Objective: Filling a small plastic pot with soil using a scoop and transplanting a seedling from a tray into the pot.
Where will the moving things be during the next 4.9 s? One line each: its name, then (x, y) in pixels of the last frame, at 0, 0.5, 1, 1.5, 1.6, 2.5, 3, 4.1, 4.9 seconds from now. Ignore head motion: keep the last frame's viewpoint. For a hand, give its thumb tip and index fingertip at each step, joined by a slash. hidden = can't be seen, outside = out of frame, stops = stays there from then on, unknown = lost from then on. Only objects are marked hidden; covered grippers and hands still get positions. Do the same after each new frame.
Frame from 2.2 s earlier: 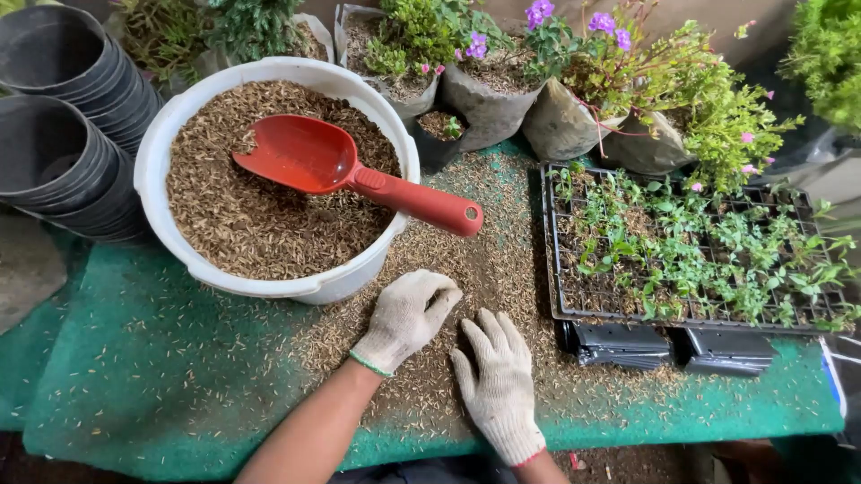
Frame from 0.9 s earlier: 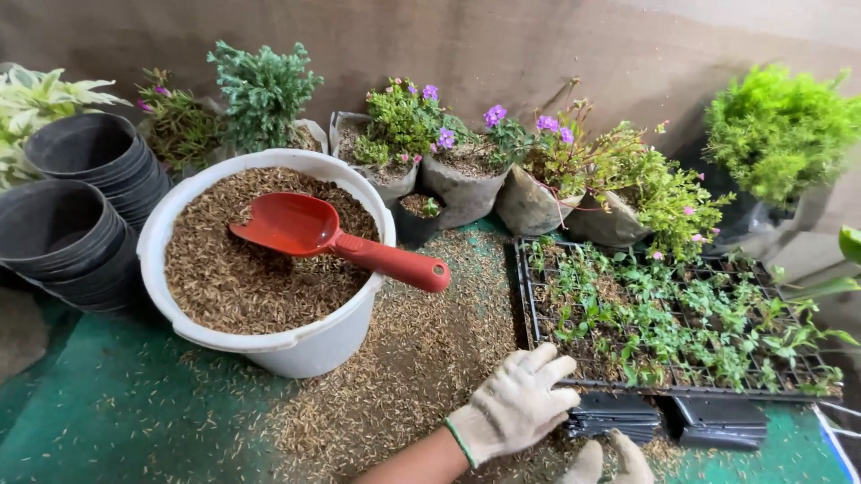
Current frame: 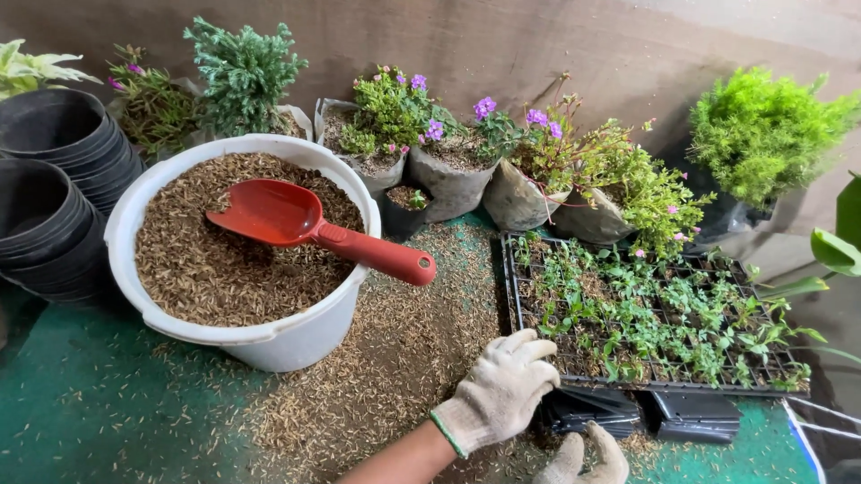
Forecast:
small black plastic bag pot: (589, 403) (423, 331) (444, 350) (456, 355) (456, 361) (443, 366) (454, 364) (434, 369) (433, 354)
left hand: (549, 383)/(555, 382) (432, 294)/(437, 294) (406, 304)/(417, 302) (411, 314)/(422, 306) (416, 318)/(423, 306) (411, 324)/(425, 321) (415, 323)/(423, 314) (425, 328)/(405, 293) (403, 312)/(400, 311)
right hand: (577, 433)/(598, 429) (575, 438)/(593, 428) (479, 429)/(475, 378) (495, 393)/(470, 364) (483, 388)/(468, 377) (441, 373)/(442, 350) (444, 371)/(458, 346) (397, 377)/(425, 357) (437, 367)/(449, 356)

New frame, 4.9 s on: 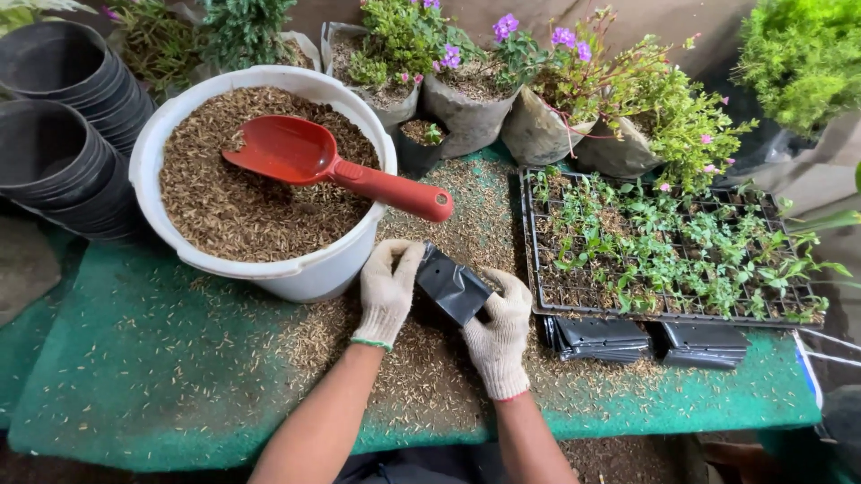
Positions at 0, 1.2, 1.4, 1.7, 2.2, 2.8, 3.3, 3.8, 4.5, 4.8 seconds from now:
small black plastic bag pot: (452, 285) (443, 285) (452, 278) (439, 286) (454, 289) (440, 281) (456, 268) (458, 264) (464, 262) (476, 268)
left hand: (423, 245)/(419, 244) (395, 240)/(417, 226) (431, 248)/(425, 224) (425, 241)/(423, 237) (437, 248)/(429, 238) (416, 236)/(412, 232) (431, 236)/(435, 243) (424, 239)/(426, 252) (432, 245)/(435, 253) (484, 315)/(445, 221)
right hand: (456, 297)/(468, 286) (453, 311)/(459, 293) (449, 284)/(449, 282) (442, 304)/(447, 281) (434, 286)/(453, 266) (435, 300)/(454, 275) (461, 280)/(464, 260) (466, 267)/(463, 267) (478, 267)/(473, 248) (509, 268)/(504, 264)

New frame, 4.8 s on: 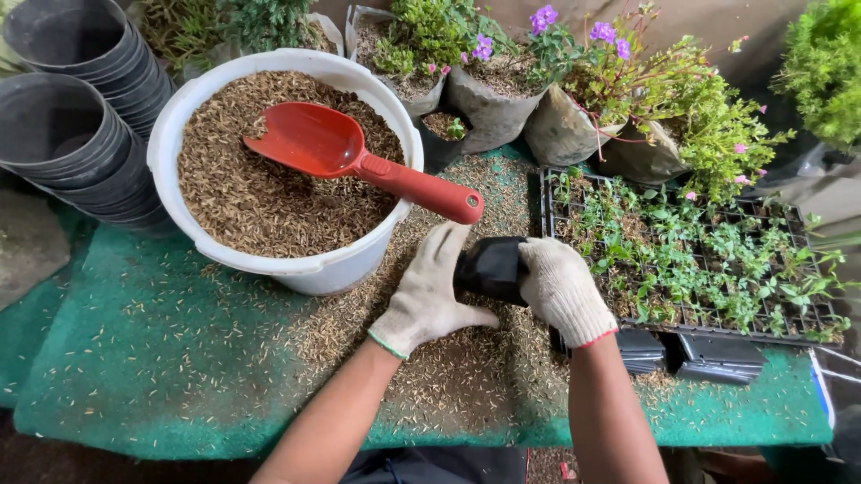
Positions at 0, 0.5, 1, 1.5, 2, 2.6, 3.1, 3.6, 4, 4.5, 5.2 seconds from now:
red plastic scoop: (352, 157) (352, 157) (352, 157) (352, 157) (352, 157) (352, 157) (453, 141) (344, 185) (353, 176) (359, 169) (447, 176)
small black plastic bag pot: (491, 269) (471, 270) (468, 262) (467, 263) (462, 264) (457, 277) (471, 264) (464, 272) (458, 279) (450, 276) (451, 251)
left hand: (500, 320)/(466, 221) (505, 311)/(504, 251) (511, 295)/(502, 259) (499, 286)/(488, 257) (488, 284)/(476, 256) (487, 294)/(463, 256) (485, 292)/(462, 245) (486, 291)/(466, 263) (488, 295)/(460, 250) (483, 289)/(459, 256) (478, 269)/(444, 227)
right hand: (525, 271)/(520, 266) (485, 286)/(490, 263) (493, 264)/(489, 254) (493, 253)/(492, 251) (483, 244)/(474, 251) (382, 204)/(375, 129) (519, 191)/(486, 120) (407, 223)/(385, 196) (387, 194)/(387, 200) (388, 205)/(371, 166) (472, 227)/(482, 183)

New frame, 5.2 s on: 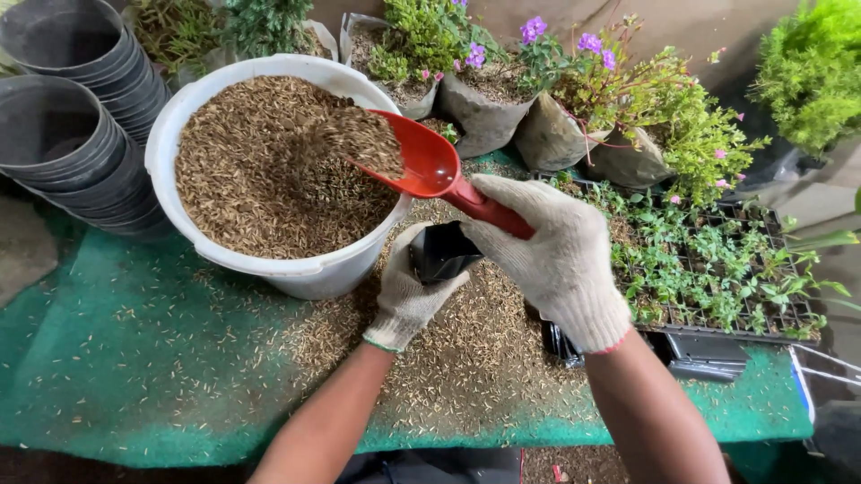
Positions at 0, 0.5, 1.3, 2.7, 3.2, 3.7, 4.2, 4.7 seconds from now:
red plastic scoop: (441, 177) (559, 277) (514, 274) (375, 129) (374, 166) (370, 169) (370, 161) (390, 152)
small black plastic bag pot: (444, 253) (438, 255) (452, 266) (460, 267) (456, 268) (461, 267) (458, 262) (459, 260)
left hand: (471, 270)/(437, 229) (463, 268)/(425, 228) (460, 268)/(471, 240) (471, 286)/(469, 254) (457, 261)/(440, 269) (480, 286)/(464, 249) (452, 260)/(458, 240) (476, 283)/(453, 246)
right hand: (466, 227)/(475, 184) (590, 327)/(594, 284) (555, 298)/(555, 285) (410, 112)/(421, 127) (412, 137)/(441, 147) (423, 181)/(424, 180) (402, 178)/(385, 166) (422, 191)/(432, 160)

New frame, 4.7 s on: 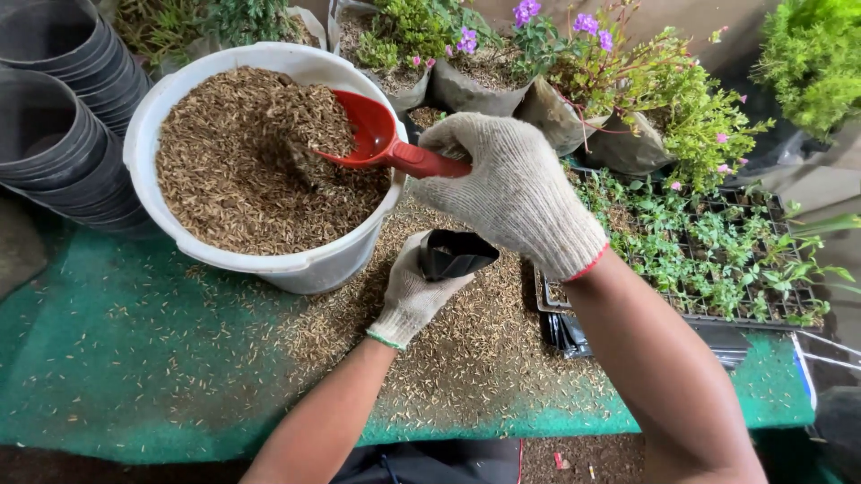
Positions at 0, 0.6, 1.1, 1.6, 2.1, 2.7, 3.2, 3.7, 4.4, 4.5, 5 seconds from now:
red plastic scoop: (382, 145) (440, 163) (548, 274) (529, 276) (516, 266) (490, 259) (520, 274) (502, 212) (467, 193) (469, 187) (473, 195)
small black plastic bag pot: (456, 254) (442, 248) (430, 247) (432, 258) (446, 260) (441, 252) (445, 262) (467, 273) (445, 258) stops
left hand: (474, 277)/(450, 240) (423, 240)/(435, 230) (466, 262)/(436, 225) (465, 271)/(429, 224) (464, 268)/(432, 230) (467, 273)/(434, 228) (443, 253)/(452, 240) (489, 288)/(465, 240) (470, 274)/(448, 237) (460, 252)/(445, 231) (444, 229)/(448, 232)
right hand: (414, 185)/(423, 153) (476, 215)/(472, 178) (572, 323)/(577, 283) (564, 329)/(555, 289) (550, 297)/(556, 288) (530, 292)/(551, 288) (570, 306)/(573, 295) (488, 252)/(515, 247) (466, 253)/(478, 214) (470, 252)/(479, 216) (468, 259)/(477, 227)

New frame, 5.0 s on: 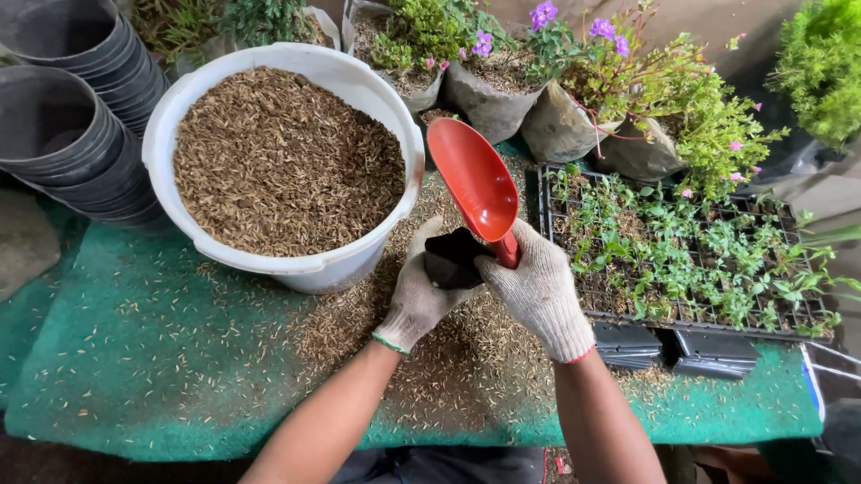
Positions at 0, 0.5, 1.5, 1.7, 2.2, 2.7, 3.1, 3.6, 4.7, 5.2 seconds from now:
red plastic scoop: (484, 199) (477, 231) (488, 188) (492, 184) (457, 192) (347, 188) (354, 184) (433, 177) (537, 278) (541, 274)
small black plastic bag pot: (456, 258) (446, 264) (464, 270) (469, 270) (465, 260) (441, 278) (443, 272) (446, 257) (437, 254) (437, 253)
left hand: (455, 232)/(460, 236) (470, 278)/(449, 252) (484, 295)/(471, 261) (489, 299)/(476, 262) (486, 289)/(467, 243) (471, 290)/(455, 282) (483, 280)/(450, 231) (475, 279)/(450, 240) (460, 268)/(428, 236) (463, 271)/(432, 237)
right hand: (478, 263)/(488, 231) (459, 278)/(485, 270) (493, 251)/(499, 231) (490, 250)/(502, 219) (527, 207)/(541, 163) (398, 189)/(393, 183) (404, 215)/(375, 182) (470, 235)/(475, 182) (579, 334)/(580, 281) (580, 320)/(570, 278)

